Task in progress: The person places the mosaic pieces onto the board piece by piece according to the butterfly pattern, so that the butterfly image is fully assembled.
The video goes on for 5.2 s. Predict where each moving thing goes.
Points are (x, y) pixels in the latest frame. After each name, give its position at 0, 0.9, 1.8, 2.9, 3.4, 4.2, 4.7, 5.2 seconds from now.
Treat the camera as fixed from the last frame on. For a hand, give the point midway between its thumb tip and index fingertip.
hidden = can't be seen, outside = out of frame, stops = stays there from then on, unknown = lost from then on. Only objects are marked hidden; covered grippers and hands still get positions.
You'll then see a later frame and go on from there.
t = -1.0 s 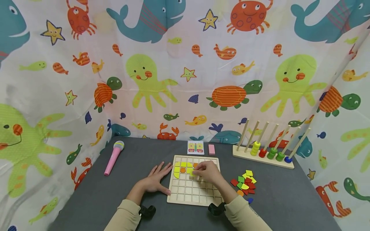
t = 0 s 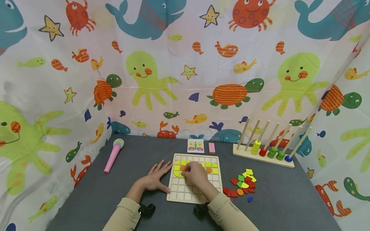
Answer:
yellow square tile: (245, 174) (245, 174) (245, 174) (245, 174) (244, 174) (241, 173) (224, 169) (199, 171)
right hand: (184, 172) (199, 164) (232, 172) (250, 173) (245, 174) (241, 173) (227, 169) (201, 170)

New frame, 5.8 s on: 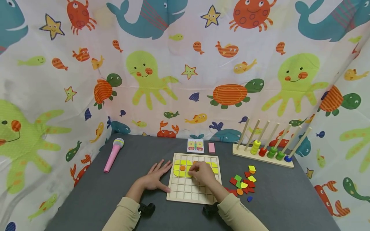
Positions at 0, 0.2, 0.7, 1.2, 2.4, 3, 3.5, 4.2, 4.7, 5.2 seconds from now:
green square tile: (238, 178) (238, 178) (238, 178) hidden (235, 177) (222, 164) (202, 169) (196, 174) stops
right hand: (190, 171) (190, 172) (199, 163) (218, 163) (235, 176) (224, 164) (205, 166) (197, 172) (198, 173) (206, 167)

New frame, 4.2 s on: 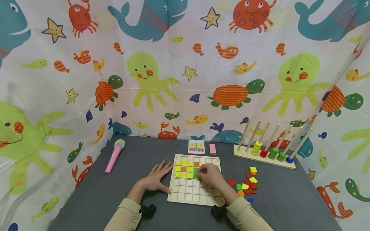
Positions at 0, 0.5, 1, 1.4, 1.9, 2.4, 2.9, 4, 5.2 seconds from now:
yellow square tile: (253, 169) (253, 169) (253, 169) (253, 169) (254, 169) (252, 168) (247, 167) (206, 175) (203, 176)
right hand: (198, 173) (199, 174) (207, 168) (226, 165) (249, 166) (252, 167) (248, 167) (208, 172) (218, 170)

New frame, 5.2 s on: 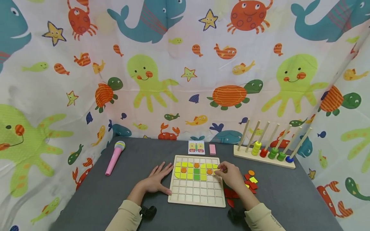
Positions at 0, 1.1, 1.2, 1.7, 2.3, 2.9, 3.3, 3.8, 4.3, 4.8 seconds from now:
yellow square tile: (253, 180) (253, 180) (253, 180) (253, 179) (234, 169) (212, 177) stops
right hand: (218, 170) (257, 174) (258, 176) (255, 178) (235, 166) (214, 173) (210, 174) (222, 171) (240, 177) (245, 186)

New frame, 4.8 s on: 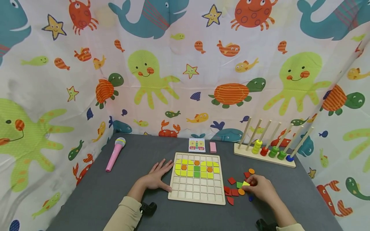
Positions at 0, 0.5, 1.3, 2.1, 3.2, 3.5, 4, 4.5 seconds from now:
yellow quarter-circle tile: (246, 184) (238, 175) (217, 175) stops
right hand: (245, 185) (237, 175) (216, 172) (222, 172) (233, 168) (237, 174) (239, 180) (238, 178)

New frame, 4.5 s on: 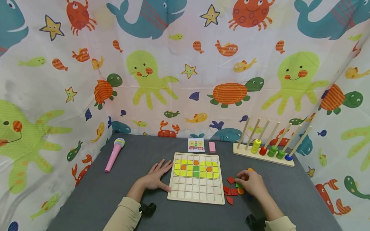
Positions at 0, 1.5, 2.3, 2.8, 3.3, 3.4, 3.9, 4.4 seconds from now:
red quarter-circle tile: (226, 189) (199, 171) (176, 179) stops
right hand: (237, 177) (202, 171) (176, 176) (176, 177) (193, 176) (198, 176) (224, 172) (232, 179)

